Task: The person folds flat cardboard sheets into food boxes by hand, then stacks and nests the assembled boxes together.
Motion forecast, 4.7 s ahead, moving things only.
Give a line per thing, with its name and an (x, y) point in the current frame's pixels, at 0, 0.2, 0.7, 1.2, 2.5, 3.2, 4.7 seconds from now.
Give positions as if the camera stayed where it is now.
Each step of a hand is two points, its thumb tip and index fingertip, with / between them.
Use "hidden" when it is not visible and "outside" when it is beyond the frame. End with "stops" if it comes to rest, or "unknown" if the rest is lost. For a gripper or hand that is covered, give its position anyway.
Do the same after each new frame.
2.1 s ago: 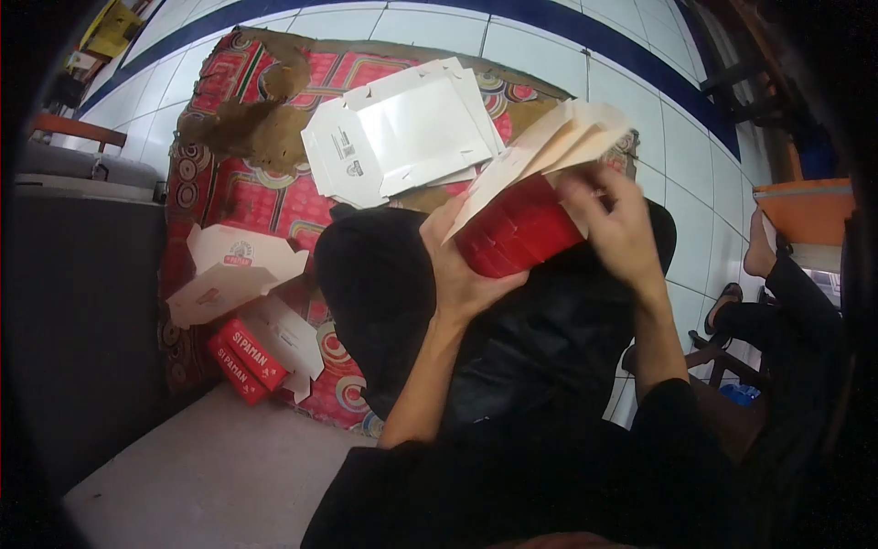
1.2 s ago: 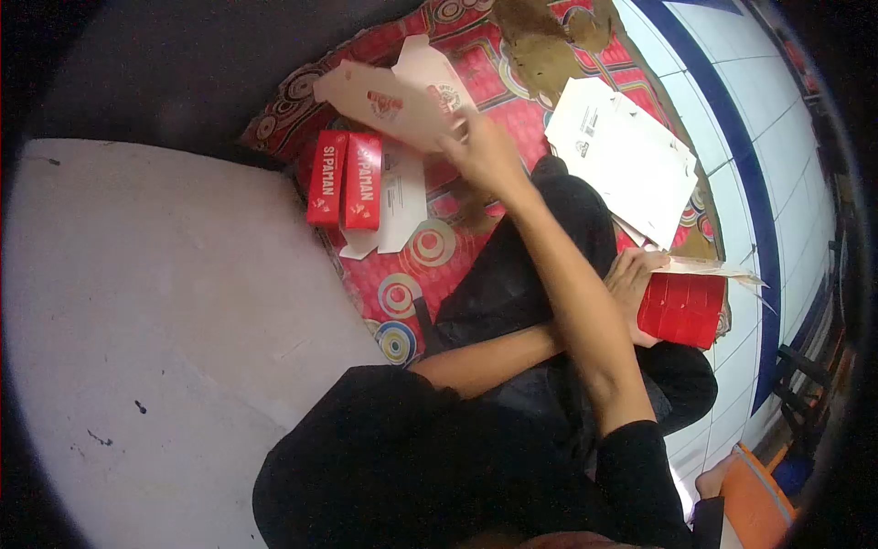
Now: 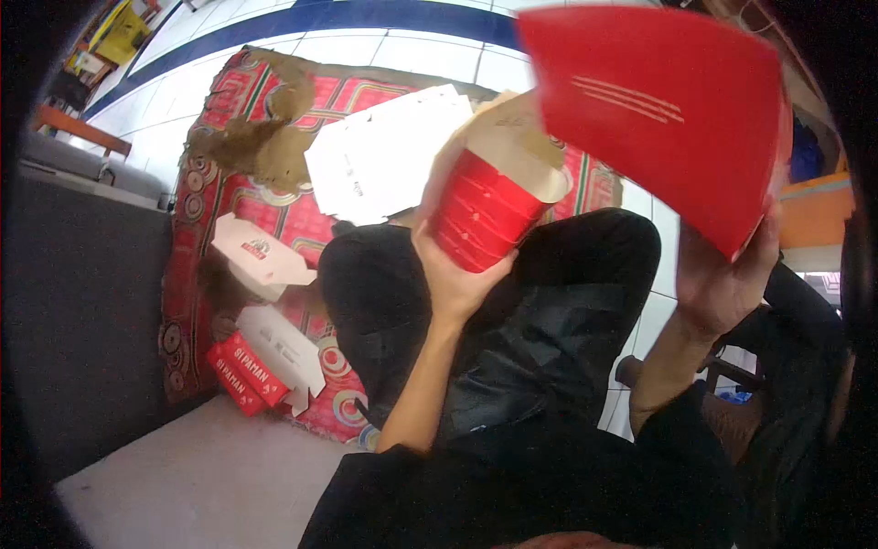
stack of nested red food boxes: (487, 199) (487, 200) (504, 230) (506, 233) (537, 237) (524, 248) (529, 232)
red food box with open white lid: (658, 117) (648, 168) (566, 180) (569, 182) (572, 207) (558, 221) (527, 180)
left hand: (515, 253)/(435, 200) (513, 257)/(433, 210) (521, 272)/(464, 214) (523, 284)/(463, 221) (524, 296)/(476, 234) (522, 298)/(468, 230) (472, 240)/(465, 213)
right hand: (781, 245)/(765, 175) (700, 213)/(688, 176) (596, 207)/(591, 180) (580, 234)/(592, 192) (611, 200)/(595, 181) (593, 186)/(590, 183) (586, 193)/(584, 190)

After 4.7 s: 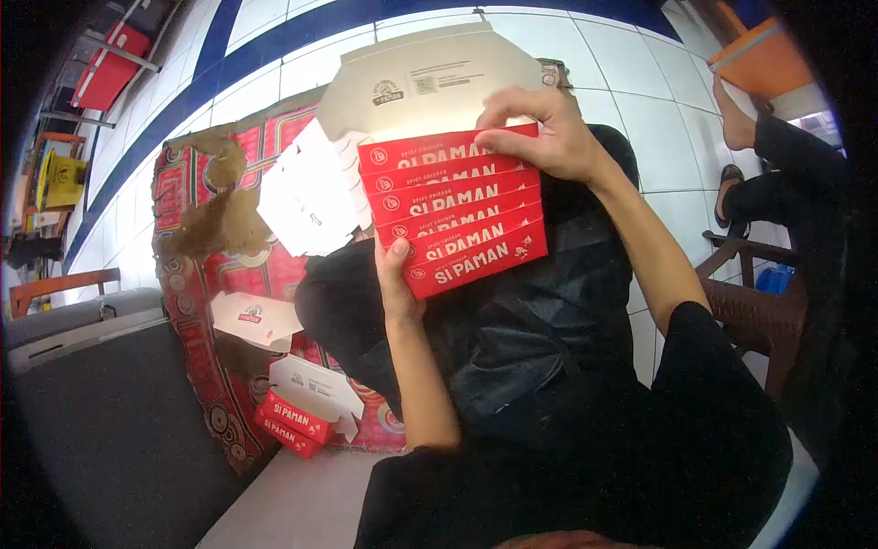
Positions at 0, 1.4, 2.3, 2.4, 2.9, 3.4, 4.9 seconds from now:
stack of nested red food boxes: (453, 206) (428, 184) (399, 183) (399, 184) (411, 187) (419, 179) (427, 186)
red food box with open white lid: (447, 144) (396, 119) (370, 130) (370, 130) (382, 131) (383, 131) hidden
red food box with open white lid: (305, 405) (305, 405) (305, 405) (305, 405) (305, 405) (305, 405) (348, 69)
left hand: (401, 240)/(398, 208) (387, 238)/(391, 209) (387, 243)/(367, 211) (386, 242)/(366, 211) (394, 244)/(370, 210) (412, 240)/(366, 211) (448, 244)/(371, 215)
right hand: (484, 141)/(487, 136) (497, 116)/(494, 103) (460, 207)/(437, 186) (460, 206)/(435, 185) (456, 184)/(425, 146) (438, 157)/(421, 101) (479, 106)/(438, 102)

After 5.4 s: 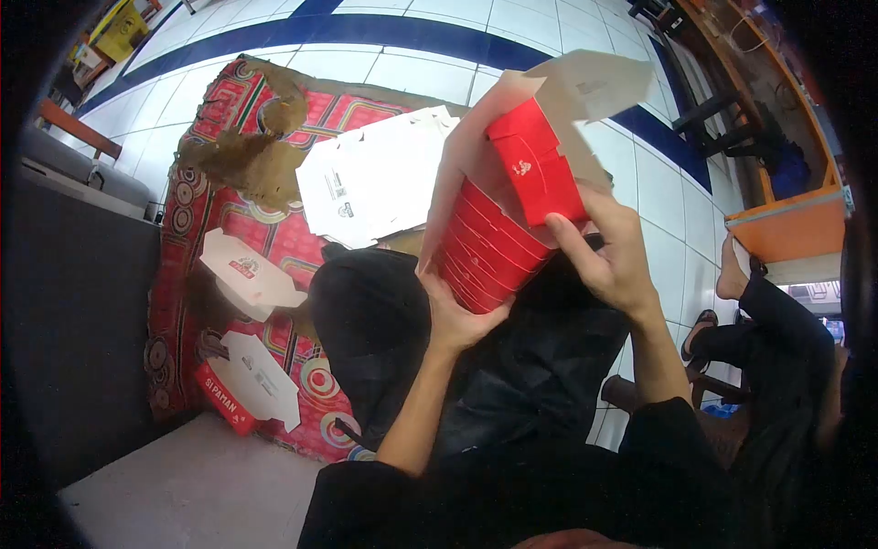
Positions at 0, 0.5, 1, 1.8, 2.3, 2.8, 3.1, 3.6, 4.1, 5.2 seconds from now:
stack of nested red food boxes: (483, 244) (513, 259) (521, 260) (504, 253) (498, 222) (492, 197) (494, 214) (492, 233) (498, 241) (529, 260)
red food box with open white lid: (546, 154) (571, 207) (573, 223) hidden hidden hidden hidden hidden hidden hidden
red food box with open white lid: (239, 390) (239, 390) (239, 390) (239, 390) (224, 395) (110, 259) (575, 73) (574, 152) (568, 171) (574, 223)
left hand: (510, 296)/(432, 243) (514, 303)/(479, 241) (512, 305)/(472, 250) (508, 304)/(438, 249) unknown
right hand: (552, 225)/(550, 204) (561, 213)/(561, 199) (566, 239)/(561, 233) (612, 161)/(605, 147) (231, 405)/(242, 395) (249, 338)/(217, 284) (592, 183)/(584, 161) (572, 217)/(568, 195) (568, 219)/(565, 199) (597, 195)/(603, 162)

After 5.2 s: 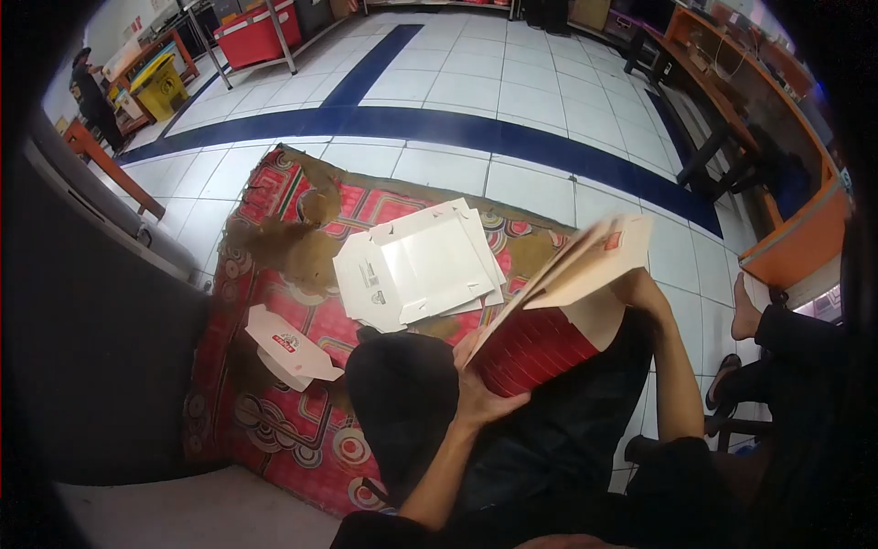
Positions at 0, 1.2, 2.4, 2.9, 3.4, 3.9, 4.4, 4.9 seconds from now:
stack of nested red food boxes: (538, 336) (492, 305) (510, 311) (516, 318) (525, 325) (547, 329) (547, 323) (501, 288)
red food box with open white lid: (288, 350) (288, 350) (543, 232) (585, 227) (582, 270) (608, 279) (598, 277) hidden
left hand: (527, 388)/(487, 331) (513, 360)/(443, 315) (521, 373)/(453, 325) (523, 372)/(461, 326) (522, 375)/(479, 328) (524, 385)/(486, 336) (530, 386)/(486, 328) (508, 363)/(444, 326)
right hand: (597, 270)/(601, 238) (297, 450)/(277, 430) (577, 296)/(567, 256) (579, 275)/(576, 253) (563, 295)/(561, 285) (616, 250)/(620, 229) (614, 240)/(612, 227) (607, 236)/(597, 225)

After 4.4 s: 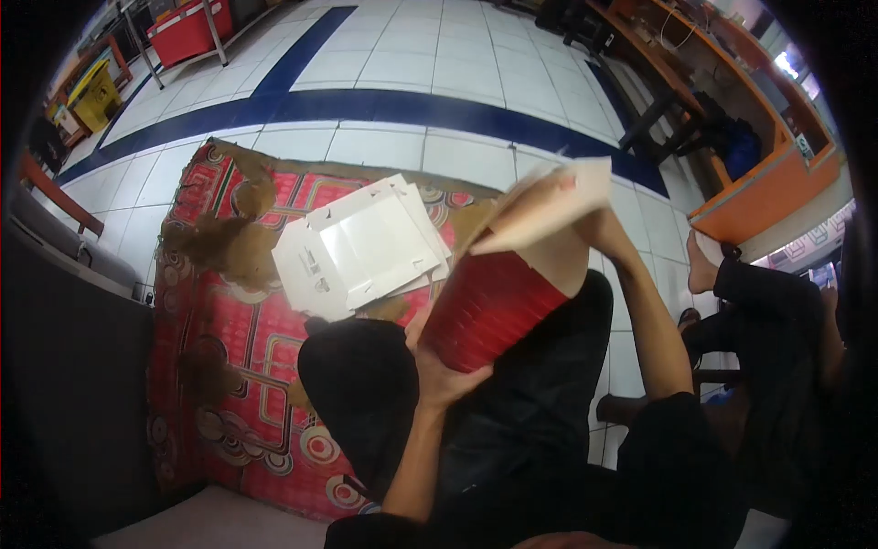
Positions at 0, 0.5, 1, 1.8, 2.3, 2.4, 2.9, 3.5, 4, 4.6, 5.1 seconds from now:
stack of nested red food boxes: (501, 291) (449, 260) (434, 257) (438, 260) (441, 261) (441, 262) (447, 267) (159, 368) (235, 408) (241, 416) (241, 416)
red and white cardboard box sheet: (359, 247) (359, 247) (359, 247) (359, 247) (359, 247) (359, 247) (359, 247) (359, 247) (372, 241) (397, 227) (390, 220)
left hand: (491, 358)/(438, 303) (466, 338)/(393, 306) (435, 324)/(386, 303) (438, 330)/(388, 301) (440, 335)/(389, 301) (442, 334)/(387, 302) (447, 339)/(391, 303) (213, 416)/(197, 402) (265, 449)/(269, 432) (393, 287)/(370, 255) (388, 255)/(393, 244)
right hand: (563, 201)/(560, 187) (557, 195)/(546, 185) (492, 320)/(474, 299) (496, 300)/(478, 250) (495, 286)/(482, 225) (497, 284)/(485, 222) (501, 263)/(497, 192) (423, 275)/(416, 252) (422, 256)/(424, 252) (441, 227)/(446, 225) (429, 241)/(428, 239)

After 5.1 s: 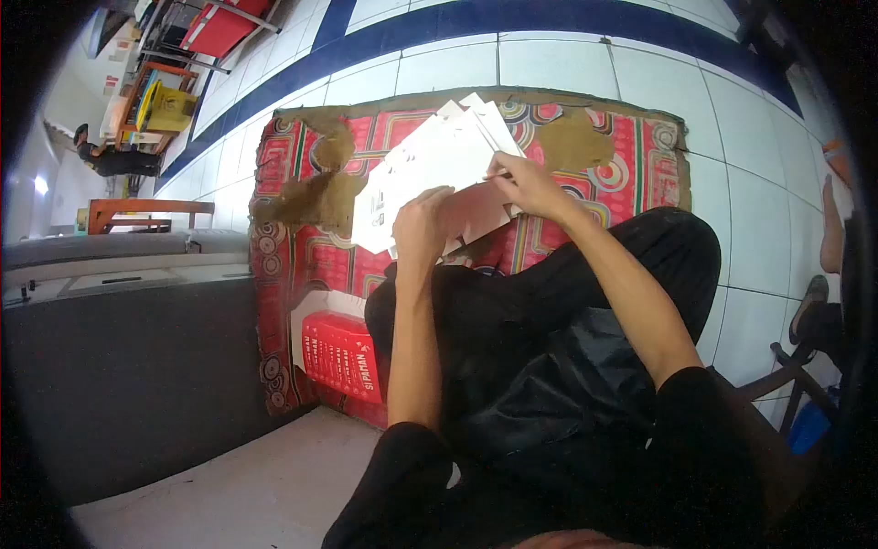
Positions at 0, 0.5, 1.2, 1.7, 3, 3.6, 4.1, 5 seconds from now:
red and white cardboard box sheet: (428, 172) (419, 155) (414, 181) (395, 197) (356, 211) (352, 214) (375, 192) (387, 189)
left hand: (443, 204)/(450, 189) (436, 182)/(442, 169) (475, 195)/(483, 173) (479, 204)/(484, 190) (486, 197)/(474, 170) (464, 186)/(453, 160) (454, 178)/(418, 153) (453, 186)/(399, 158)
right hand: (495, 177)/(496, 175) (502, 151)/(502, 146) (505, 177)/(504, 170) (504, 207)/(500, 197) (489, 190)/(482, 176) (490, 189)/(486, 182) (479, 199)/(486, 155) (487, 188)/(467, 168)

